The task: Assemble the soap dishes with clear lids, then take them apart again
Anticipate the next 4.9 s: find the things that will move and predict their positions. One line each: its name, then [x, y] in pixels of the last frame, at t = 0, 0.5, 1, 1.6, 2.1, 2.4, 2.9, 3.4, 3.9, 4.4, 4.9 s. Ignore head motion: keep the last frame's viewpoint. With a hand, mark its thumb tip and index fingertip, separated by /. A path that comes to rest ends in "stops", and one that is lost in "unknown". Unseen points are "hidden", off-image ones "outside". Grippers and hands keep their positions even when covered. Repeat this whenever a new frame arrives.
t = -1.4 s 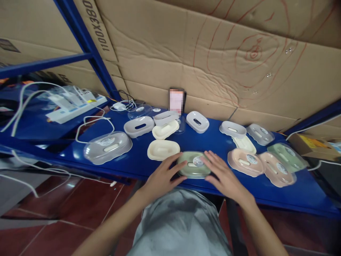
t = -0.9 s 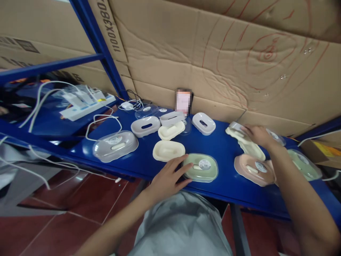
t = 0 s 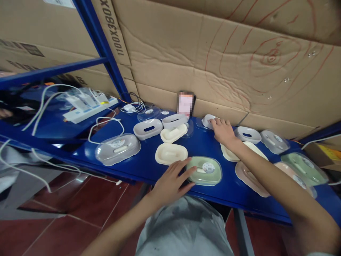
green soap dish body: [204, 171] [204, 171] [202, 170] [202, 139] stops
clear lid with sticker: [205, 169] [205, 169] [202, 167] [203, 136] stops
cream oval tray: [171, 154] [171, 154] [162, 154] [188, 170] [180, 159] [174, 154] [169, 155] stops
cream oval tray: [230, 151] [230, 151] [230, 151] [229, 146] [217, 160] [210, 165] [200, 173] [200, 178] hidden hidden hidden
grey slotted soap dish body: [211, 122] [225, 128] [225, 128] [225, 128] [225, 128] [225, 128] [224, 129] [201, 168] [200, 175] [200, 173] [201, 172]
clear lid with sticker: [203, 124] [201, 132] [201, 122] [201, 122] [201, 122] [201, 122] [201, 122] [201, 122] [201, 122] [218, 128] [223, 157]
left hand: [192, 183]/[196, 169] [192, 182]/[197, 169] [174, 171]/[180, 161] [183, 185]/[193, 178] [178, 170]/[180, 168] [173, 169]/[182, 162] [194, 185]/[198, 183] [193, 182]/[197, 173] [195, 187]/[196, 181] [192, 185]/[196, 178] [194, 183]/[196, 170]
right hand: [214, 131]/[209, 120] [199, 139]/[195, 127] [205, 186]/[195, 162] [223, 153]/[228, 150] [216, 173]/[217, 173] [220, 157]/[215, 156] [228, 138]/[228, 135] [201, 186]/[196, 175] [219, 133]/[207, 125] [218, 135]/[219, 127] [230, 169]/[225, 155]

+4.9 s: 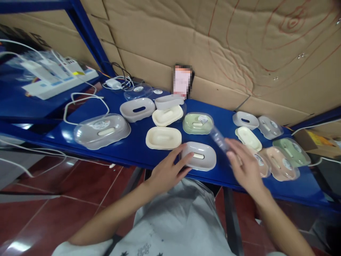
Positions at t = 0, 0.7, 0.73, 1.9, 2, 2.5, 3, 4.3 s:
cream oval tray: [248, 139] [248, 139] [248, 139] [246, 134] [242, 133] [225, 139] [213, 144] [200, 152]
grey slotted soap dish body: [199, 156] [195, 154] [196, 154] [211, 124] [210, 124] [206, 122] stops
clear lid with sticker: [221, 142] [196, 150] [196, 150] [212, 120] [211, 120] [207, 118] stops
pink soap dish with clear lid: [255, 163] [255, 163] [255, 163] [255, 163] [255, 163] [255, 163] [247, 152] [250, 151]
left hand: [189, 167]/[192, 154] [186, 165]/[189, 149] [186, 165]/[188, 149] [204, 128]/[204, 119] [204, 127]/[203, 118] [201, 125]/[199, 115] [205, 164]/[206, 152] [184, 152]/[188, 149]
right hand: [228, 153]/[223, 139] [207, 168]/[201, 156] [208, 168]/[200, 157] [241, 136]/[246, 139] [235, 136]/[238, 137] [225, 150]/[220, 142] [234, 141]/[228, 139] [205, 131]/[199, 131]

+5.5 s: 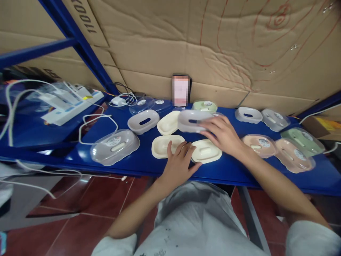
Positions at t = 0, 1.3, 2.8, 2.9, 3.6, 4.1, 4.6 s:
cream oval tray: [205, 151] [203, 161] hidden hidden hidden hidden hidden
grey slotted soap dish body: [196, 121] [211, 153] [204, 151] [204, 152] [206, 157] [205, 155] [208, 153]
clear lid with sticker: [141, 105] [142, 102] [203, 148] [203, 148] [206, 153] [206, 151] [208, 150]
left hand: [200, 162]/[196, 148] [156, 95]/[152, 99] [203, 156]/[206, 146] [201, 156]/[206, 147] [207, 168]/[210, 159] [207, 168]/[210, 157] [207, 167]/[211, 149]
right hand: [202, 133]/[197, 127] [214, 167]/[205, 158] [214, 164]/[208, 156] [216, 164]/[211, 156] [214, 168]/[215, 152] [215, 167]/[218, 151] [215, 165]/[219, 151]

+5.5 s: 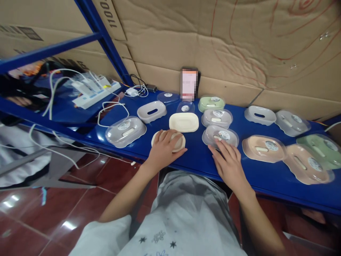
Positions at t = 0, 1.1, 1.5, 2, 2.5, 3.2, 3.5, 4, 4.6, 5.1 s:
cream oval tray: [168, 141] [189, 141] [192, 140] [194, 149] hidden hidden hidden hidden hidden hidden
cream oval tray: [184, 122] [148, 102] [149, 100] [163, 113] [163, 113] [163, 113] [163, 113] [163, 113] [163, 113] [163, 129]
grey slotted soap dish body: [152, 112] [152, 112] [159, 113] [194, 138] [193, 142] [196, 151] [196, 151] [197, 149] [198, 147] [195, 135]
clear lid with sticker: [185, 109] [185, 109] [185, 109] [185, 109] [185, 109] [192, 127] [189, 124] [199, 145] [199, 144] [196, 132]
left hand: [185, 147]/[183, 136] [147, 106]/[148, 104] [163, 122]/[162, 114] [191, 149]/[195, 145] [195, 159]/[202, 152] [185, 131]/[194, 125] [183, 134]/[190, 121] [188, 159]/[199, 144] [190, 150]/[197, 135] [166, 138]/[170, 133]
right hand: [217, 157]/[208, 144] [194, 165]/[191, 151] [196, 166]/[193, 154] [201, 161]/[204, 141] [206, 153]/[200, 142] [200, 164]/[201, 156] [200, 164]/[201, 153] [204, 159]/[201, 142] [204, 156]/[202, 142] [198, 152]/[193, 138]

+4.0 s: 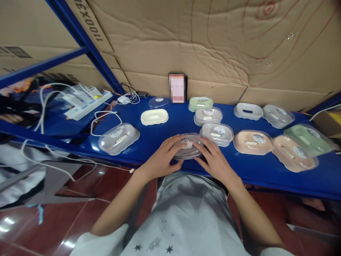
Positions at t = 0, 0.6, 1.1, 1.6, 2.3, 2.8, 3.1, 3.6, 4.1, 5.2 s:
cream oval tray: [155, 117] [155, 117] [155, 132] [181, 151] [186, 155] hidden hidden hidden hidden hidden
grey slotted soap dish body: [188, 148] [189, 147] [186, 135] [184, 123] stops
grey slotted soap dish body: [248, 111] [248, 111] [248, 111] [246, 110] [197, 148] [194, 148] [194, 149] [195, 148] [194, 149] [168, 125]
clear lid with sticker: [188, 144] [188, 143] [186, 133] [184, 120] stops
clear lid with sticker: [159, 102] [159, 102] [159, 102] [159, 102] [159, 102] [162, 105] [167, 116] [195, 144] [195, 145] [167, 122]
pink soap dish with clear lid: [253, 142] [253, 142] [253, 142] [253, 142] [253, 142] [253, 142] [253, 142] [253, 142] [253, 142] [250, 131]
left hand: [182, 159]/[190, 144] [182, 151]/[187, 135] [159, 141]/[163, 136] [180, 163]/[188, 159] [167, 125]/[172, 114] [168, 113]/[159, 105] [167, 125]/[164, 115] [190, 160]/[193, 142] [189, 159]/[195, 142] [164, 135]/[163, 122]
right hand: [197, 157]/[192, 141] [197, 155]/[194, 141] [191, 151]/[184, 138] [242, 112]/[242, 109] [200, 160]/[191, 152] [190, 161]/[184, 152] [199, 161]/[203, 140] [202, 161]/[200, 145] [206, 162]/[204, 146] [246, 137]/[245, 127]

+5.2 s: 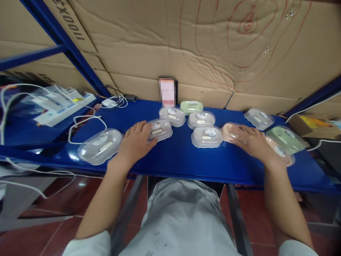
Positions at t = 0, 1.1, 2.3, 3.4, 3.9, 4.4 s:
grey slotted soap dish body: [201, 121] [211, 116] [211, 116] [206, 120] stops
grey slotted soap dish body: [172, 117] [181, 122] [186, 120] [186, 122] stops
clear lid with sticker: [201, 117] [211, 113] hidden [222, 112] stops
clear lid with sticker: [172, 113] [180, 118] [165, 113] stops
pink soap dish with clear lid: [238, 134] [231, 130] stops
left hand: [154, 140]/[153, 126] [183, 121]/[184, 120] [188, 125]/[192, 122] [182, 119]/[184, 119] [176, 117]/[177, 118] [158, 136]/[157, 125]
right hand: [234, 139]/[233, 130] [213, 119]/[213, 110] [213, 120]/[208, 117] [197, 109]/[191, 109] [193, 112]/[189, 110] unknown

